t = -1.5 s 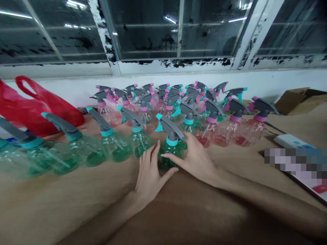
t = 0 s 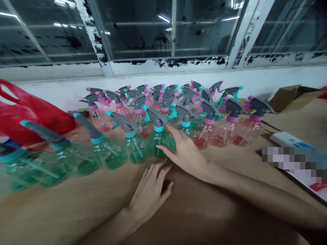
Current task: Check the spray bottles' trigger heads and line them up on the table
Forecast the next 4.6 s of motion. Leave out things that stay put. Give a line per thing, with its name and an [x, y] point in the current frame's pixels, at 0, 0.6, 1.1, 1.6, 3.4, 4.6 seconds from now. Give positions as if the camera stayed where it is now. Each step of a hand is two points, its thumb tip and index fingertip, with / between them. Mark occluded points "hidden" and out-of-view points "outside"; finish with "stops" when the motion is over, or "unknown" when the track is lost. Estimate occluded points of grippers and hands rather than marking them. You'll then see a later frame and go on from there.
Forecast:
green spray bottle with grey and teal trigger: [185, 128] [185, 128] [188, 133] [210, 164] [221, 145] [220, 146]
left hand: [168, 181]/[172, 167] [167, 174]/[170, 165] [177, 174]/[179, 164] [204, 182]/[194, 153] [195, 183]/[191, 158] [195, 182]/[191, 159]
right hand: [161, 146]/[166, 126] [186, 135]/[192, 123] [179, 141]/[190, 129] [203, 178]/[207, 152] [212, 140]/[205, 137] [212, 142]/[198, 141]

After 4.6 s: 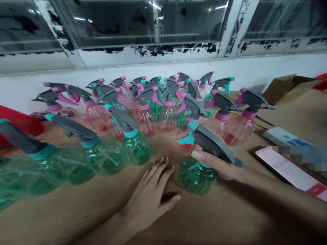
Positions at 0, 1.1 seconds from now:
right hand: [191, 155]/[177, 150] [189, 156]/[182, 142]

